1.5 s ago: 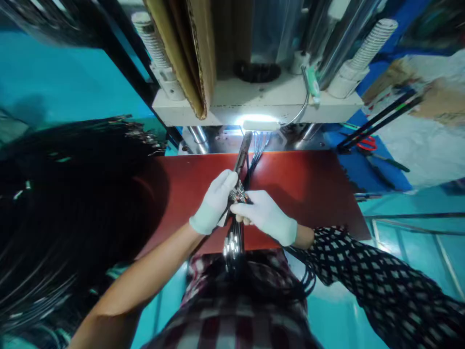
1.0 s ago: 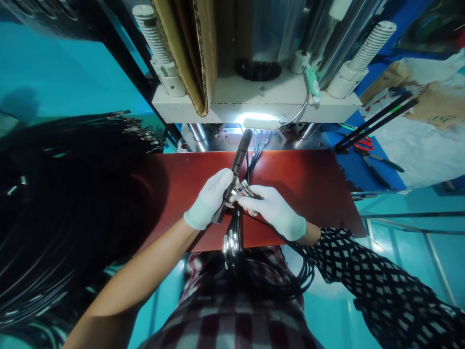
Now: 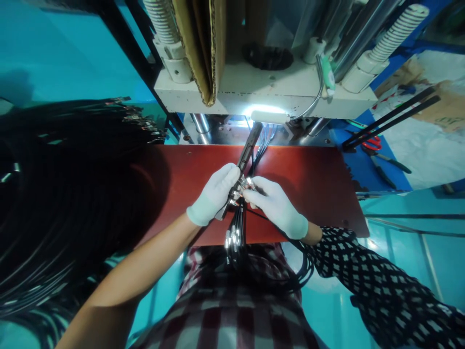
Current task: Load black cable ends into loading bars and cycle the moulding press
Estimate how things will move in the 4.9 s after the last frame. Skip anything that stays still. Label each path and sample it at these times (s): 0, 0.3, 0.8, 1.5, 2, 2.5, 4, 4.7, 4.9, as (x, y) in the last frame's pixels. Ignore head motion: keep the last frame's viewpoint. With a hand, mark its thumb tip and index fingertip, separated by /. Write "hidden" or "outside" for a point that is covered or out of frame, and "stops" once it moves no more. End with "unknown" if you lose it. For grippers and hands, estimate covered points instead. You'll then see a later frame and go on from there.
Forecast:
long metal loading bar: (240, 169) (242, 169) (244, 168) (244, 172) (249, 171) (250, 173) (250, 179) stops
bundle of black cables with metal ends: (299, 249) (301, 246) (300, 248) (302, 242) (304, 245) (306, 242) stops
left hand: (241, 167)/(239, 183) (242, 169)/(240, 184) (245, 174)/(238, 186) (245, 171)/(245, 185) (250, 178)/(242, 188) (250, 180)/(241, 190) (252, 178)/(243, 192) (253, 182)/(244, 196) (252, 183)/(243, 195)
right hand: (243, 189)/(248, 196) (243, 187)/(252, 196) (241, 192)/(252, 198) (247, 185)/(251, 192) (249, 185)/(255, 194) (250, 189)/(255, 195) (261, 184)/(267, 187) (263, 188)/(268, 187) (259, 186)/(265, 184)

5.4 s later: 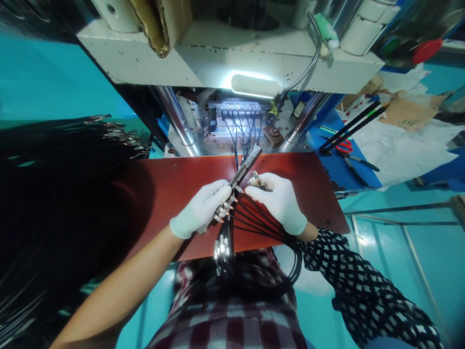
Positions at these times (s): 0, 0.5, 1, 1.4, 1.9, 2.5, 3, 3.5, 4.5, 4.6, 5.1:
left hand: (234, 186)/(229, 200) (237, 194)/(227, 203) (233, 188)/(231, 200) (235, 189)/(232, 201) (238, 197)/(228, 207) (235, 192)/(228, 205) (235, 192)/(229, 204) (236, 192)/(229, 205) (234, 191)/(237, 201) (235, 193)/(247, 193) (235, 194)/(249, 174)
right hand: (246, 187)/(251, 189) (244, 185)/(253, 196) (261, 173)/(255, 187) (251, 181)/(259, 193) (250, 187)/(256, 196) (262, 191)/(254, 182) (256, 180)/(260, 190) (256, 177)/(262, 190) (260, 179)/(262, 189) (258, 178)/(262, 190) (258, 180)/(264, 193)

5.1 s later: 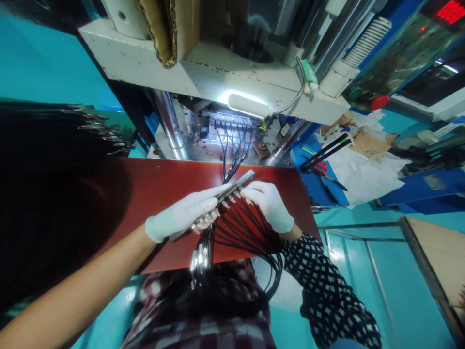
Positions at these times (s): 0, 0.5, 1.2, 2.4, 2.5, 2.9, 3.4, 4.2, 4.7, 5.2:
long metal loading bar: (214, 204) (217, 205) hidden (214, 204) (215, 204) (215, 204) (215, 204) (215, 204) (219, 206) (232, 203)
bundle of black cables with metal ends: (272, 258) (271, 250) (256, 256) (217, 283) (216, 286) (199, 296) (186, 300) (211, 256) (296, 298) (329, 297)
right hand: (243, 190)/(248, 203) (243, 190)/(247, 202) (248, 194)/(245, 200) (232, 207)/(234, 210) (232, 205)/(234, 210) (223, 212)/(225, 213) (215, 218)/(219, 223) (204, 232)/(206, 240) (255, 187)/(247, 181) (253, 204)/(254, 209)

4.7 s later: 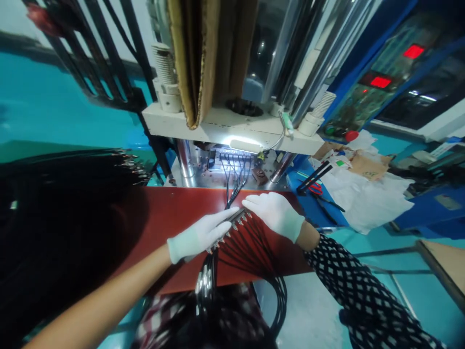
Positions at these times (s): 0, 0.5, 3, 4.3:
long metal loading bar: (222, 228) (234, 224) (235, 207) (235, 207)
bundle of black cables with metal ends: (272, 277) (285, 282) (262, 245) (262, 245)
long metal loading bar: (235, 153) (235, 153) (222, 168) (223, 185)
bundle of black cables with moulded plugs: (229, 201) (229, 201) (225, 243) (152, 200)
left hand: (233, 224)/(242, 207) (243, 226)/(246, 208) (227, 237)/(226, 256) (206, 186)/(207, 185)
right hand: (253, 209)/(246, 204) (252, 225)/(253, 230) (225, 164)/(235, 168) unknown

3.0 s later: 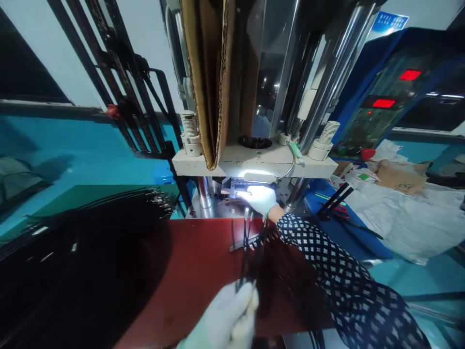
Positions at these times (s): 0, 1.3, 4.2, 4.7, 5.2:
bundle of black cables with metal ends: (296, 286) (296, 286) (296, 286) (296, 286) (314, 324)
long metal loading bar: (237, 195) (239, 212) (241, 216) (245, 221) (259, 222)
bundle of black cables with moulded plugs: (245, 281) (174, 231) stops
left hand: (247, 276)/(247, 298) (223, 214)/(223, 213) (223, 217)/(225, 217) (227, 223)/(227, 220) (254, 232)/(251, 228)

